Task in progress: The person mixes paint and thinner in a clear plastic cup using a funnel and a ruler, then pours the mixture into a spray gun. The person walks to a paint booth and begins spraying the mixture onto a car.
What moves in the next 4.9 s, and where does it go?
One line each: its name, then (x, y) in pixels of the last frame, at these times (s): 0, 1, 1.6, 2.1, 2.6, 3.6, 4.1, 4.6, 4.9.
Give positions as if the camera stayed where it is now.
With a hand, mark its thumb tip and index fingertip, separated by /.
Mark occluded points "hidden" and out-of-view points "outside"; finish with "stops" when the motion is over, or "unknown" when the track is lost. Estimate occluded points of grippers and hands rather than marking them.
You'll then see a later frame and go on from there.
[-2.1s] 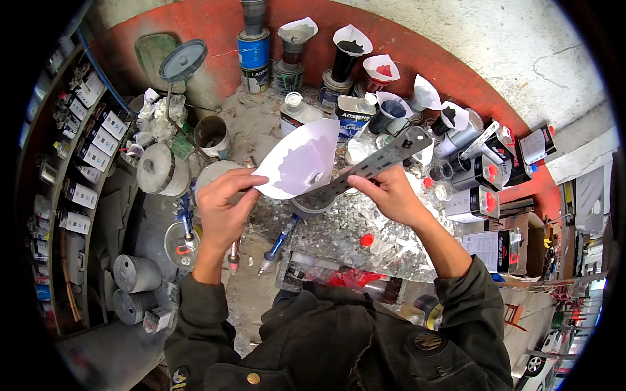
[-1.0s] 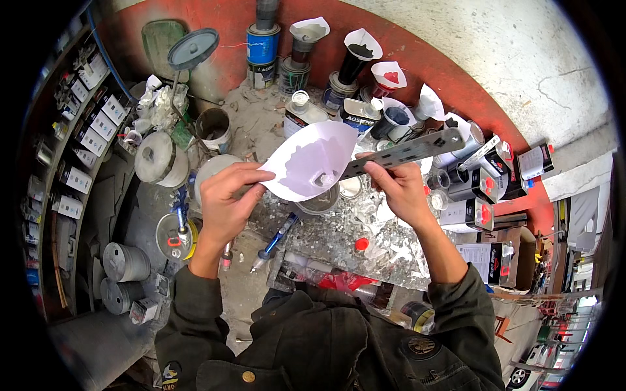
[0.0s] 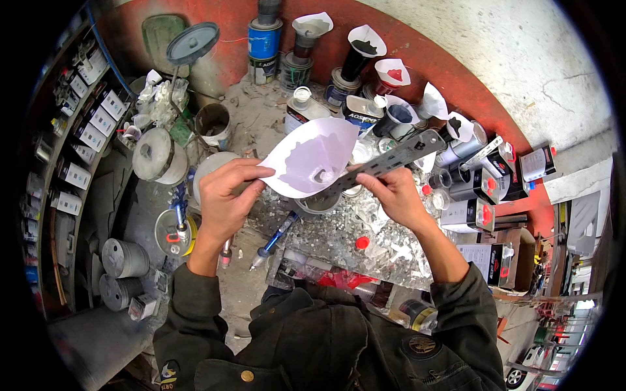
white paper cone strainer: (311, 158) (307, 159) (305, 157) (301, 151) (295, 155) (462, 241) (455, 256) stops
perforated metal mixing ruler: (379, 165) (397, 148) (393, 157) (445, 171) (450, 185) (503, 287) (498, 263) (494, 259) (494, 251)
left hand: (259, 183)/(267, 170) (258, 184)/(266, 170) (254, 180)/(263, 170) (247, 176)/(255, 164) (232, 177)/(239, 165) (438, 241)/(441, 238) (428, 260)/(440, 251) (369, 253)/(368, 245) (358, 244)/(356, 237)
right hand: (361, 179)/(354, 170) (362, 168)/(355, 159) (360, 169)/(355, 159) (391, 172)/(386, 157) (396, 176)/(393, 176) (487, 279)/(479, 280) (470, 254)/(463, 262) (471, 252)/(467, 254) (472, 251)/(469, 252)

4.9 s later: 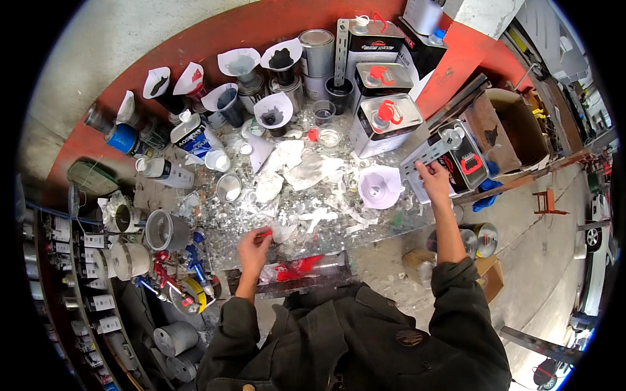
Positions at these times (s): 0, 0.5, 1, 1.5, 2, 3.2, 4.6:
round grey cup lid: (74, 200) (74, 200) (77, 194) (113, 228) (195, 251) (227, 258) (170, 228)
left hand: (270, 237)/(267, 231) (169, 271)/(167, 267) (86, 194)/(68, 206) (134, 253)/(87, 220) (171, 274)/(136, 233) (213, 245)/(207, 240) (224, 307)/(211, 299)
right hand: (418, 164)/(419, 166) (368, 196)/(369, 200) (292, 230)/(297, 234) (187, 235)/(188, 213) (193, 249)/(184, 228) (247, 247)/(225, 236) (190, 234)/(150, 232)

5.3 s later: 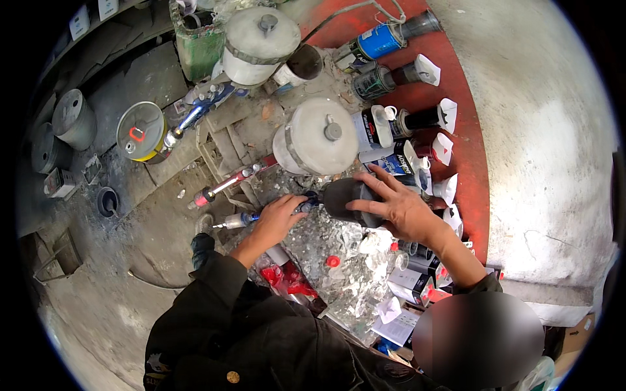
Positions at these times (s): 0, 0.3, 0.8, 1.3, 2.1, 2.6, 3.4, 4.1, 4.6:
round grey cup lid: (369, 202) (371, 198) (367, 199) (315, 178) (288, 172) (357, 189) (384, 234) (382, 267) (370, 259)
blue spray gun with grey cup: (319, 199) (319, 200) (318, 202) (284, 195) (268, 222) (321, 238) (335, 267) (337, 307) (333, 298)
crumpled white rag: (344, 238) (344, 238) (344, 238) (344, 238) (365, 246) (378, 247) (387, 281) (358, 293) (356, 277)
left hand: (304, 215)/(304, 199) (306, 215)/(305, 198) (299, 214)/(298, 200) (281, 204)/(276, 194) (270, 247)/(259, 242) (316, 263)/(303, 263) (332, 290)/(322, 286) (333, 323)/(328, 319) (330, 316)/(323, 315)
right hand: (387, 218)/(353, 204) (366, 227)/(369, 167) (348, 217)/(375, 168) (340, 239)/(369, 223) (383, 257)/(379, 252) (399, 265)/(394, 264) (404, 303)/(421, 297) (400, 282)/(387, 267) (381, 291)/(374, 276)

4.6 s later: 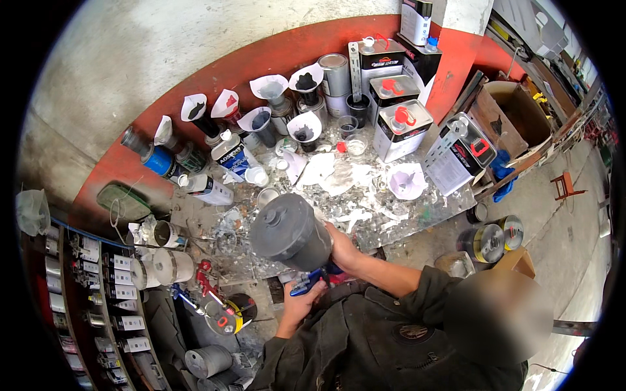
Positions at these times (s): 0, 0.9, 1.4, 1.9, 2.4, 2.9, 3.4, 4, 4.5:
round grey cup lid: (282, 225) (259, 224) (431, 300) outside outside outside hidden hidden hidden
blue spray gun with grey cup: (315, 268) (287, 263) (442, 326) outside outside outside hidden hidden hidden
left hand: (323, 284)/(320, 288) (293, 282)/(289, 275) (427, 354)/(432, 333) outside outside outside unknown
right hand: (321, 222)/(304, 223) (330, 279)/(335, 258) (425, 350)/(456, 334) outside outside outside unknown

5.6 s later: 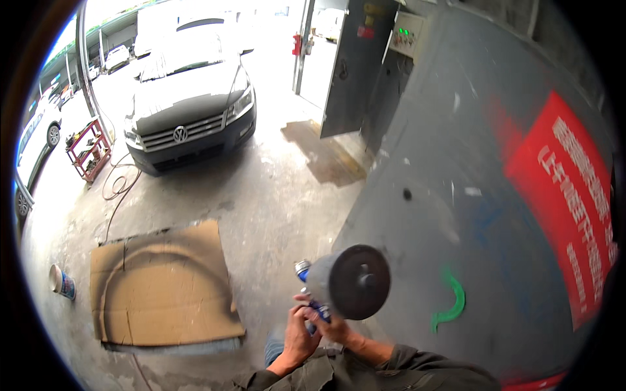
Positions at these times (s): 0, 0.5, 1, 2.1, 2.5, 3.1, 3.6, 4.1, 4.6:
round grey cup lid: (360, 282) (260, 188) (248, 122) (273, 94) (289, 86) (330, 91) (357, 89) (385, 76) (393, 81)
blue spray gun with grey cup: (316, 283) (255, 205) (262, 133) (273, 98) (288, 89) (323, 90) (363, 93) (391, 80) (383, 76)
grey metal door: (354, 66) (354, 66) (354, 66) (354, 66) (367, 53) (393, 81) (361, 91) (364, 78) (348, 67)
left hand: (319, 326)/(308, 308) (265, 202)/(267, 200) (264, 139)/(263, 142) (275, 96)/(274, 97) (291, 87)/(291, 88) (325, 90)/(327, 91) (354, 89)/(355, 90) (380, 76)/(381, 78) (392, 78)/(394, 81)
right hand: (307, 314)/(299, 301) (275, 198)/(278, 184) (327, 126)/(326, 126) (327, 76)/(337, 77) (331, 79)/(339, 77) (344, 85)/(344, 90) (352, 80)/(351, 84) (370, 76)/(369, 79) (344, 67)/(340, 68)

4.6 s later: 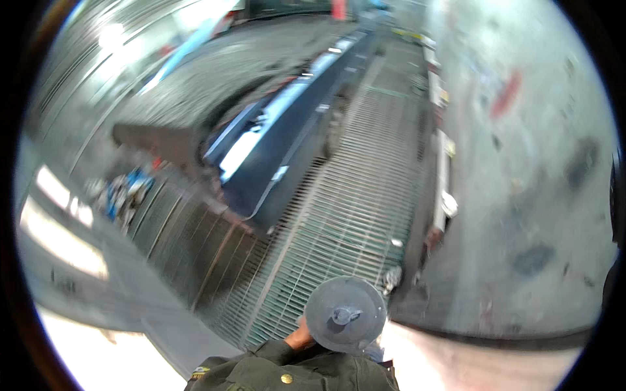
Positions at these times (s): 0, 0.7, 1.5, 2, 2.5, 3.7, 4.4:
round grey cup lid: (344, 314) (329, 258) (331, 338) (326, 319) (328, 336) outside (335, 332)
blue spray gun with grey cup: (360, 344) (316, 291) (333, 360) (331, 344) (331, 361) outside (304, 321)
grey metal door: (479, 367) (511, 365) outside (511, 370) outside outside hidden
left hand: (322, 326)/(320, 318) (326, 319)/(331, 313) (344, 350)/(351, 347) (339, 344)/(345, 342) (343, 356)/(349, 356) outside (271, 328)/(267, 321)
right hand: (493, 362)/(495, 362) outside outside outside outside outside (306, 340)/(308, 335)

